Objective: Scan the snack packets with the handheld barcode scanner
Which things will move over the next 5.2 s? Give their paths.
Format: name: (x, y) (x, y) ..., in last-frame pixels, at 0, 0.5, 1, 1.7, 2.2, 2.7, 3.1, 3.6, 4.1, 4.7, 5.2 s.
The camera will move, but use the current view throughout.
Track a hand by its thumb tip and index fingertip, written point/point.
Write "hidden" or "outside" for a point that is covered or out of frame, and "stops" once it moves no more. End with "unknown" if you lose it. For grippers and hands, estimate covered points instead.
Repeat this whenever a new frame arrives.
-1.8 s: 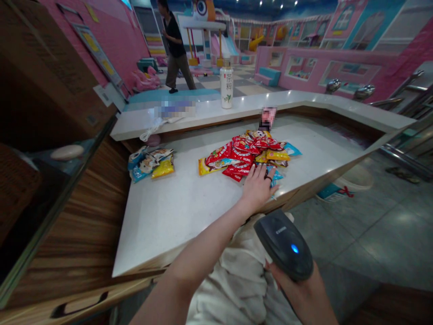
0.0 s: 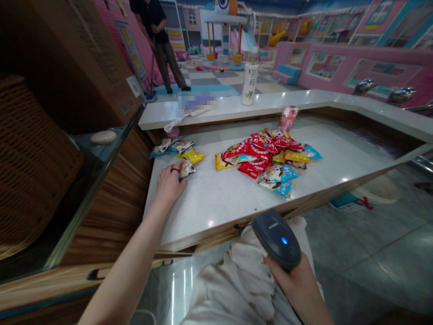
dark gray handheld barcode scanner: (276, 237) (271, 237) (266, 235) (259, 226) (257, 228) (262, 230) (283, 234) (294, 235) (285, 234) (275, 234) (273, 234)
blue snack packet: (181, 169) (206, 178) (231, 194) (227, 192) (226, 191) (227, 192) (266, 166) (283, 162) stops
blue snack packet: (160, 149) (160, 149) (160, 149) (160, 149) (160, 149) (160, 149) (160, 149) (160, 149) (160, 149) (162, 147) (181, 162)
left hand: (185, 178)/(180, 162) (201, 177)/(202, 174) (232, 188)/(229, 184) (225, 187)/(224, 184) (225, 188)/(222, 185) (226, 187)/(224, 183) (267, 175)/(271, 159) (294, 180)/(295, 161) (228, 167)/(228, 151) (166, 153)/(161, 147) (179, 164)/(178, 163)
right hand: (266, 256)/(265, 266) (261, 256)/(263, 266) (258, 253)/(259, 261) (254, 243)/(251, 238) (252, 245)/(249, 240) (257, 247)/(254, 243) (272, 251)/(276, 265) (282, 250)/(281, 260) (273, 251)/(275, 262) (266, 248)/(265, 257) (263, 252)/(266, 265)

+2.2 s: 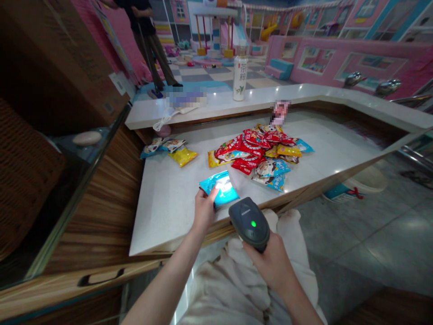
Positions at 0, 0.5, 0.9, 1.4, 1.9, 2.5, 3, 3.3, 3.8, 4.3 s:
dark gray handheld barcode scanner: (250, 223) (255, 225) (275, 228) (286, 228) (277, 228) (268, 228) (266, 228) (267, 228) (261, 226) (258, 223)
blue snack packet: (219, 189) (221, 189) (258, 161) (276, 157) stops
blue snack packet: (151, 148) (151, 148) (151, 148) (151, 148) (151, 148) (152, 147) (171, 162) (205, 181) (219, 187) (223, 191)
left hand: (218, 186)/(215, 183) (218, 184)/(217, 181) (258, 170)/(262, 154) (286, 175)/(287, 156) (220, 164)/(219, 148) (157, 153)/(151, 146) (169, 164)/(168, 163) (202, 175)/(203, 174) (223, 181)/(220, 176) (227, 183)/(226, 179)
right hand: (245, 240)/(242, 236) (250, 242)/(247, 238) (265, 244)/(269, 258) (275, 243)/(274, 253) (266, 245)/(268, 255) (259, 243)/(258, 251) (256, 246)/(259, 259) (257, 247)/(258, 255) (253, 243)/(252, 246) (251, 240)/(248, 240)

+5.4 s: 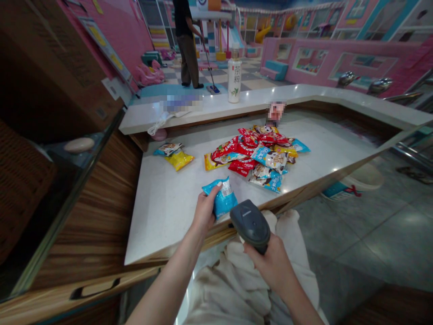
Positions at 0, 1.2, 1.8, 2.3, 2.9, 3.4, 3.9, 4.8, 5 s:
dark gray handheld barcode scanner: (250, 225) (269, 224) (262, 227) (261, 228) (261, 228) (258, 226) (246, 225) (256, 225) (261, 226)
blue snack packet: (221, 197) (267, 135) (265, 139) stops
blue snack packet: (169, 149) (169, 149) (170, 148) (170, 153) (181, 173) (218, 194) (217, 194) (241, 155) (247, 145)
left hand: (222, 184)/(223, 185) (275, 149)/(272, 132) (179, 154)/(170, 145) (167, 160)/(168, 149) (172, 170)/(179, 170) (215, 186)/(215, 184) (216, 191)/(211, 191) unknown
right hand: (246, 242)/(243, 238) (263, 242)/(261, 245) (255, 244)/(254, 251) (254, 245)/(253, 251) (255, 247)/(253, 252) (251, 243)/(249, 246) (243, 242)/(239, 238) (253, 242)/(249, 237) (257, 242)/(254, 236)

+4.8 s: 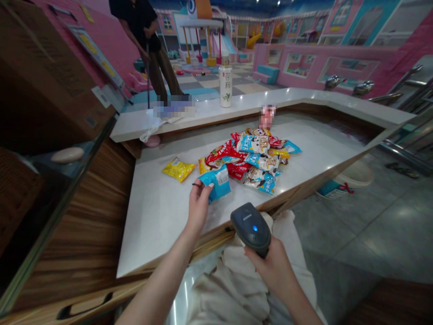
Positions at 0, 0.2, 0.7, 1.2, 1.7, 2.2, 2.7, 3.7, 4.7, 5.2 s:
dark gray handheld barcode scanner: (251, 228) (256, 229) (259, 227) (256, 230) (252, 232) (252, 235) (250, 234) (246, 233) (268, 228) (257, 230)
blue snack packet: (234, 160) (239, 149) (249, 140) (247, 146) stops
yellow snack packet: (179, 170) (179, 170) (179, 170) (179, 170) (173, 176) (192, 193) (220, 192) (218, 191) (266, 139) (258, 137)
right hand: (248, 245)/(244, 241) (251, 245)/(249, 239) (256, 245)/(251, 238) (251, 248)/(248, 242) (247, 251)/(246, 249) (248, 253)/(247, 253) (247, 254)/(243, 248) (244, 252)/(240, 246) (262, 245)/(262, 249) (265, 251)/(265, 263)

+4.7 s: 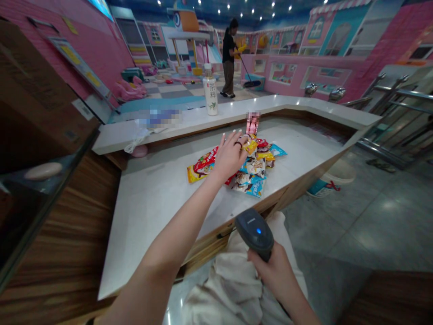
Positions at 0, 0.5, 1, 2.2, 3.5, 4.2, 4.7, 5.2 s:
dark gray handheld barcode scanner: (254, 232) (244, 235) (264, 231) (269, 252) (258, 248) (249, 248) (255, 244) (255, 244)
yellow snack packet: (249, 145) (242, 143) (242, 143) (242, 143) (222, 204) (221, 206) (156, 184) (137, 194)
left hand: (244, 152)/(249, 140) (284, 289)/(289, 277) outside (236, 167)/(238, 151) (219, 202)/(220, 197) (221, 203)/(220, 198) (160, 192)/(157, 180) (199, 177)/(196, 160)
right hand: (249, 250)/(249, 254) (252, 255)/(252, 268) (256, 245)/(258, 252) (263, 273)/(265, 282) (252, 270)/(253, 275) (248, 271)/(243, 263) (251, 265)/(250, 265) (253, 265)/(250, 264)

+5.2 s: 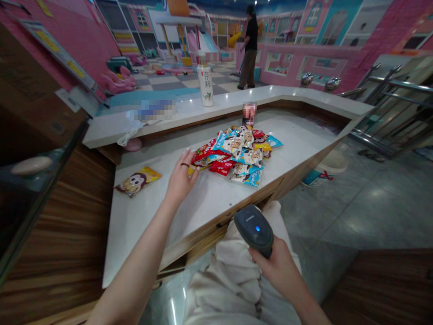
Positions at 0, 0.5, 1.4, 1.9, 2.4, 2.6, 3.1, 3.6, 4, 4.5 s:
blue snack packet: (228, 144) (230, 145) (216, 192) (218, 197) (217, 198) (217, 198) (151, 176) (131, 188) (139, 188) (139, 188)
left hand: (197, 169)/(193, 152) (224, 156)/(235, 139) (214, 188)/(215, 185) (218, 192)/(218, 189) (218, 195)/(218, 191) (218, 193)/(218, 191) (161, 184)/(151, 171) (171, 184)/(153, 168) (204, 165)/(200, 147) (202, 159)/(205, 147)
right hand: (252, 248)/(249, 247) (253, 248)/(253, 250) (250, 249)/(249, 253) (246, 243)/(242, 241) (245, 242)/(242, 241) (245, 242)/(241, 240) (248, 244)/(246, 246) stops

